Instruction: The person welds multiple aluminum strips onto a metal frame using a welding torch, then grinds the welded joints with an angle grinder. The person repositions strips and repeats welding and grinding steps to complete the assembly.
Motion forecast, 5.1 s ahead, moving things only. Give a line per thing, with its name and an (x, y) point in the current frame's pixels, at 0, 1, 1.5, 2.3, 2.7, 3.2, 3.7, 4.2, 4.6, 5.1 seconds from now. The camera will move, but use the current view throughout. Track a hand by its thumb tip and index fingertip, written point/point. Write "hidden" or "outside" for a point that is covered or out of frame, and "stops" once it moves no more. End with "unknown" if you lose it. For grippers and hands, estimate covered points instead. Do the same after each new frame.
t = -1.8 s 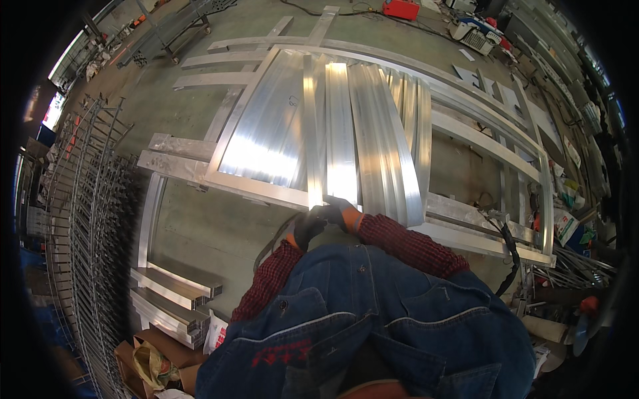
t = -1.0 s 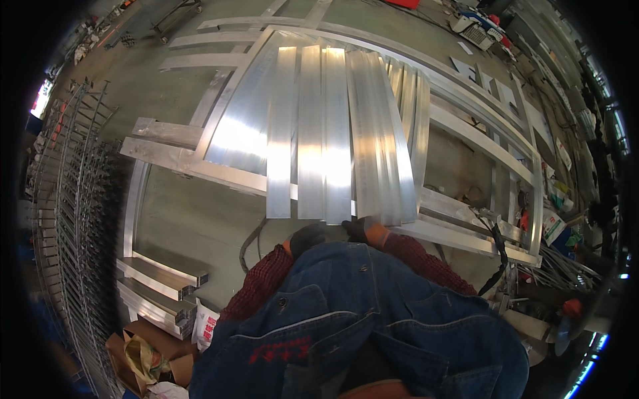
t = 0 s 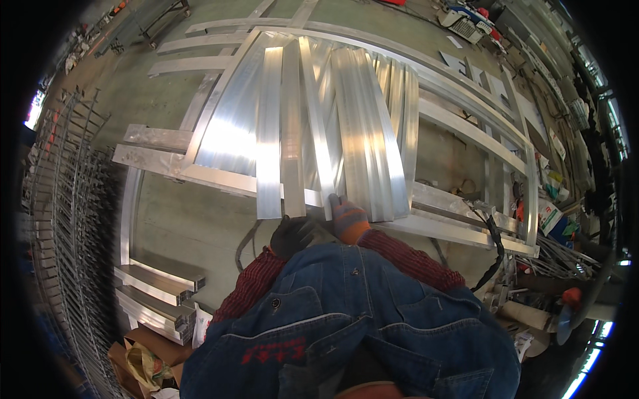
aluminum strip: hidden hidden hidden (354, 127) (369, 133) (358, 138) (346, 134) (356, 138) (351, 138) (350, 141)
aluminum strip: hidden hidden hidden (344, 127) (358, 133) (348, 138) (333, 133) (338, 136) stops
left hand: (285, 215)/(305, 217) (294, 214)/(294, 219) (347, 220)/(340, 200) (363, 208)/(329, 192) (358, 206)/(363, 196) (354, 210)/(361, 201) (337, 220)/(343, 219) (347, 225)/(352, 223) (347, 233)/(347, 223) (343, 236)/(348, 241)
right hand: (323, 219)/(333, 201) (339, 207)/(345, 187) (390, 195)/(403, 189) (361, 202)/(358, 192) (372, 193)/(365, 189) (355, 207)/(373, 178) (353, 218)/(360, 201) (361, 215)/(370, 192) (351, 217)/(361, 196) (358, 217)/(363, 198)

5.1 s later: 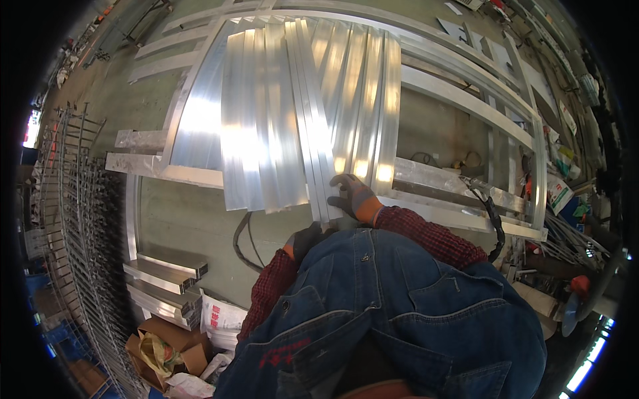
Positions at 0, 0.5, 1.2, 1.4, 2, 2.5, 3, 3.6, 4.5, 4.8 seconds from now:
aluminum strip: (318, 122) (316, 114) (305, 118) (310, 115) (312, 116) (330, 105) (352, 94) (478, 152) (534, 230) (531, 224)
aluminum strip: (306, 122) (304, 115) (294, 118) (298, 116) (297, 117) (312, 104) (338, 90) (472, 144) (534, 223) (531, 218)
left hand: (318, 223)/(326, 227) (315, 223)/(323, 221) (304, 231)/(314, 230) (307, 226)/(315, 222) (299, 229)/(299, 228) (307, 220)/(321, 222) (349, 221)/(344, 205) (413, 230)/(411, 216) (500, 255)/(500, 255) (501, 249)/(499, 248)
right hand: (329, 203)/(336, 182) (328, 207)/(333, 183) (314, 197)/(316, 192) (318, 193)/(316, 196) (325, 184)/(320, 188) (333, 183)/(326, 186) (363, 197)/(350, 181) (429, 217)/(423, 208) (502, 291)/(495, 286) (496, 305)/(489, 301)

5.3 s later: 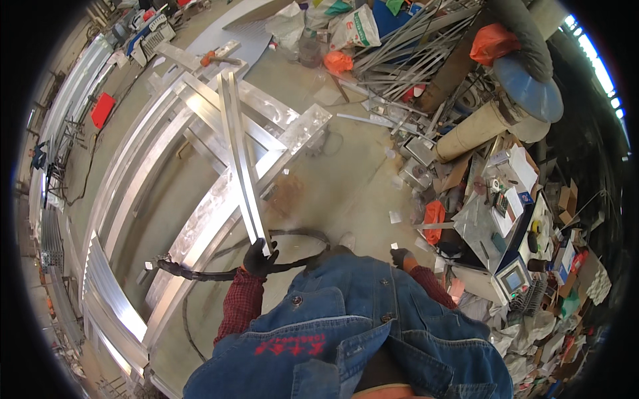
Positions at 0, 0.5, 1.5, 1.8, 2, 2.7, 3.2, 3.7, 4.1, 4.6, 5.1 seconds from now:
angle grinder: (318, 143) (318, 143) (318, 143) (318, 143) (319, 145) (335, 144) (347, 97) (324, 58) (319, 57) (306, 63) (322, 64)
aluminum strip: (244, 160) (240, 160) (219, 157) (199, 147) (198, 144) (219, 159) (240, 162) (240, 162) (240, 162) (240, 162) (247, 160)
aluminum strip: (234, 160) (230, 161) (203, 151) (183, 131) (183, 126) (201, 152) (232, 163) stops
left hand: (259, 241)/(263, 237) (253, 241)/(257, 243) (280, 154)/(261, 147) (284, 152)/(262, 149) (284, 150)/(263, 147) (287, 155)/(268, 149) (331, 131)/(301, 117) (357, 73)/(342, 80) (347, 89)/(330, 87) (323, 108)/(313, 105) (250, 159)/(241, 162)
right hand: (390, 247)/(390, 254) (402, 219)/(404, 225) (341, 144)/(342, 141) (327, 155)/(323, 151) (320, 156)/(317, 156) (342, 147)/(339, 150) (360, 93)/(352, 100) (337, 47)/(323, 59) (319, 48)/(312, 58) (303, 58)/(301, 65) (328, 74)/(327, 74)

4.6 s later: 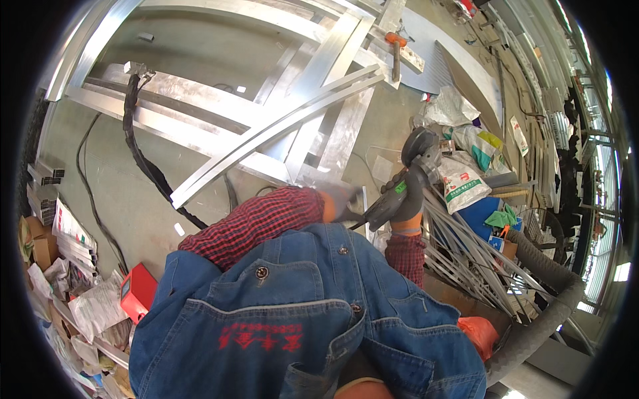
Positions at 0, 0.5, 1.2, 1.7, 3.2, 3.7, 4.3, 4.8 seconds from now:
angle grinder: (406, 180) (409, 188) (388, 206) (378, 195) (372, 194) (384, 198) (382, 193) (391, 201)
aluminum strip: (272, 131) (277, 131) (330, 181) (328, 182) (330, 186) (331, 184) (332, 183) (293, 138)
left hand: (354, 212)/(356, 196) (274, 142)/(267, 131) (325, 196)/(321, 184) (318, 196)/(316, 188) (317, 201)/(318, 190) (317, 201)/(316, 190) (318, 199)/(317, 191) (277, 160)/(280, 140)
right hand: (412, 175)/(403, 172) (400, 197)/(400, 194) (386, 221)/(388, 218) (379, 211)/(381, 208) (376, 209)/(380, 200) (385, 214)/(389, 204) (385, 210)/(388, 202) (392, 224)/(392, 216)

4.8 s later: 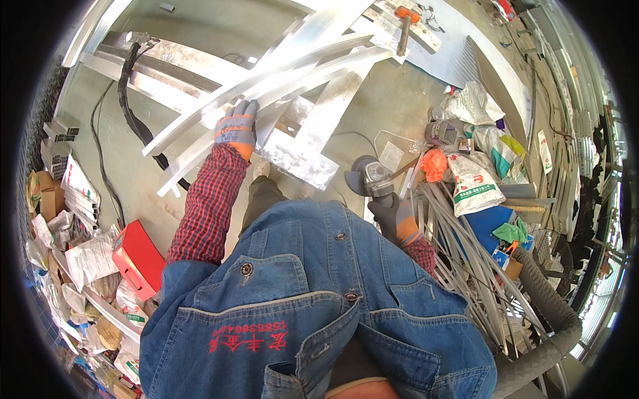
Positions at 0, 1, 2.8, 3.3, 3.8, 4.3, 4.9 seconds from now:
angle grinder: (376, 185) (338, 138) (286, 98) (273, 101) (288, 90) (287, 94) (275, 102)
aluminum strip: (268, 102) (255, 114) stops
aluminum strip: (250, 82) (248, 81) (241, 88) (236, 93) (239, 87) (242, 88) (237, 91)
left hand: (249, 123)/(254, 103) (227, 103)/(218, 89) (230, 113)/(227, 108) stops
right hand: (372, 211)/(375, 202) (334, 160)/(347, 155) (281, 115)/(298, 108) (272, 119)/(290, 110) (281, 107)/(301, 105) (282, 114)/(302, 106) (273, 121)/(294, 113)

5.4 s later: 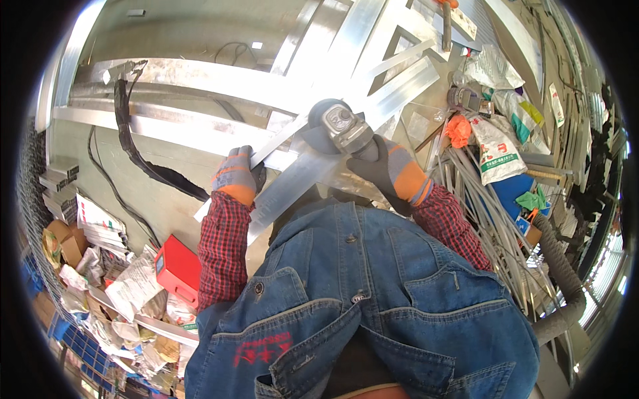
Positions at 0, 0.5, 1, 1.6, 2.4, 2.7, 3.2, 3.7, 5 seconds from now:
angle grinder: (347, 133) (320, 146) (308, 154) (315, 142) (316, 141) (304, 148) (298, 157) (316, 141) (430, 160)
aluminum strip: (299, 125) (315, 112) (312, 116) (320, 109) (325, 106) (322, 108) (315, 112) (325, 103) (296, 118)
right hand: (350, 163)/(361, 145) (328, 176)/(334, 168) (319, 182)/(326, 173) (316, 179)/(325, 165) (317, 174)/(330, 161) (311, 180)/(323, 168) (310, 184)/(320, 173) (320, 170)/(329, 161) (432, 152)/(423, 150)

